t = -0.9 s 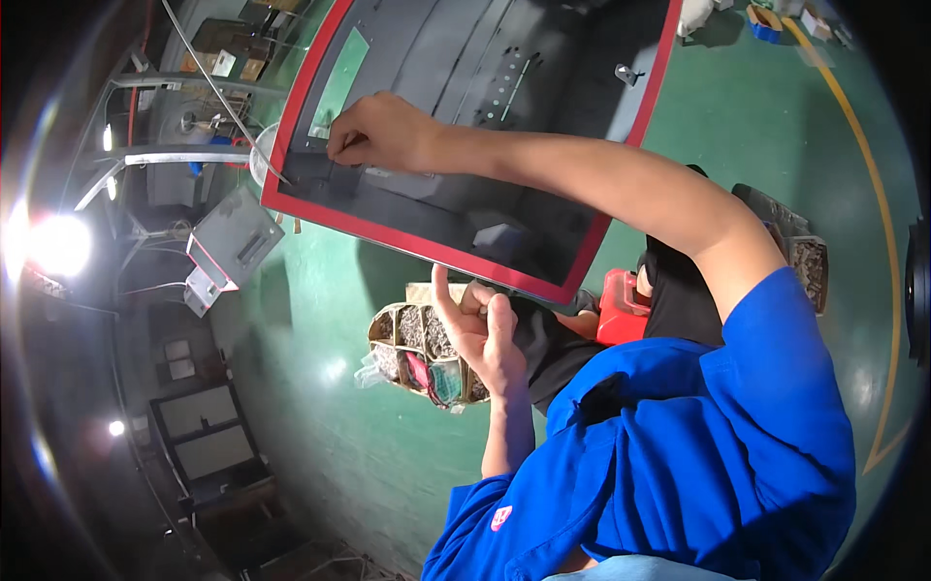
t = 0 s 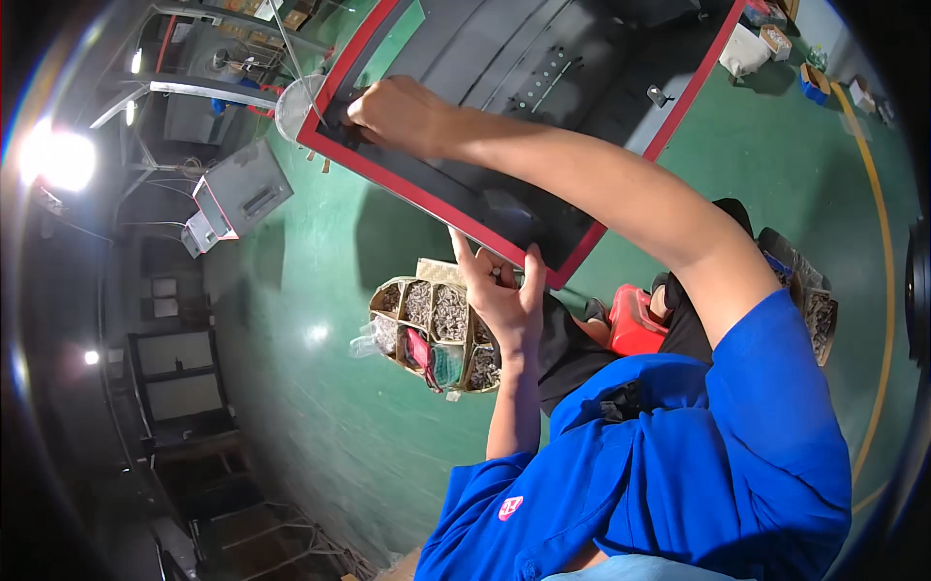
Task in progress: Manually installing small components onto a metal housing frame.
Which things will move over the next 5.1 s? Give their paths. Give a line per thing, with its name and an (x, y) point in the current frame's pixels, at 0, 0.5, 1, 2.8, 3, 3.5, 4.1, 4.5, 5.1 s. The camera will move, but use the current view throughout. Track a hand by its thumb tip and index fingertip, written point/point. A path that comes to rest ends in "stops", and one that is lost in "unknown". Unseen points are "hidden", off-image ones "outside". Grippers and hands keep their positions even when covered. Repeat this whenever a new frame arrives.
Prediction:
gray metal housing with red-edged frame: (509, 105) (491, 119) (470, 128) (403, 91) (394, 83) (403, 81) (385, 108) (385, 108) (347, 140)
small whitish plug: hidden hidden hidden hidden hidden hidden hidden (440, 207) (340, 78)
left hand: (531, 249)/(453, 221) (509, 248)/(433, 225) (471, 259)/(405, 237) (334, 242)/(308, 245) (386, 200)/(381, 191) (486, 82)/(472, 79) (442, 156)/(445, 109) (399, 199)/(409, 141) (369, 168)/(356, 166)
right hand: (366, 128)/(364, 127) (351, 141)/(352, 136) (328, 158)/(321, 156) (708, 133)/(708, 150) (768, 230)/(769, 239) (763, 303)/(762, 300) (740, 238)/(735, 222) (458, 213)/(444, 200) (342, 74)/(342, 67)

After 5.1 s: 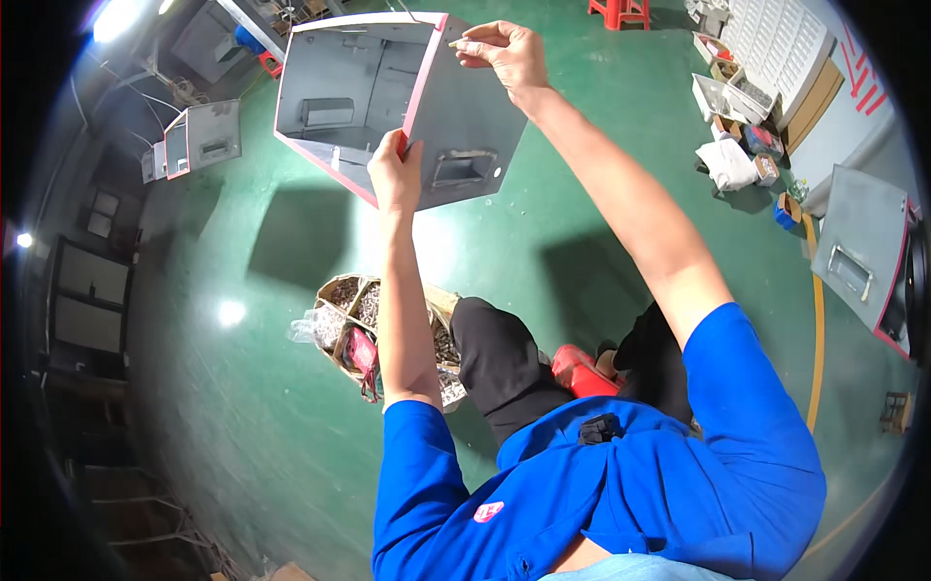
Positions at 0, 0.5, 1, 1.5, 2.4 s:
gray metal housing with red-edged frame: (400, 109) (384, 110) (383, 114) (361, 119) (402, 114)
small whitish plug: (457, 45) (441, 37) (435, 35) hidden hidden
left hand: (421, 142)/(407, 134) (413, 142)/(401, 133) (411, 146)/(396, 131) (409, 134)/(397, 114) (486, 313)/(492, 315)
right hand: (462, 42)/(463, 37) (439, 37)/(446, 35) (429, 35)/(446, 46) (400, 127)/(411, 123) (714, 366)/(719, 356)

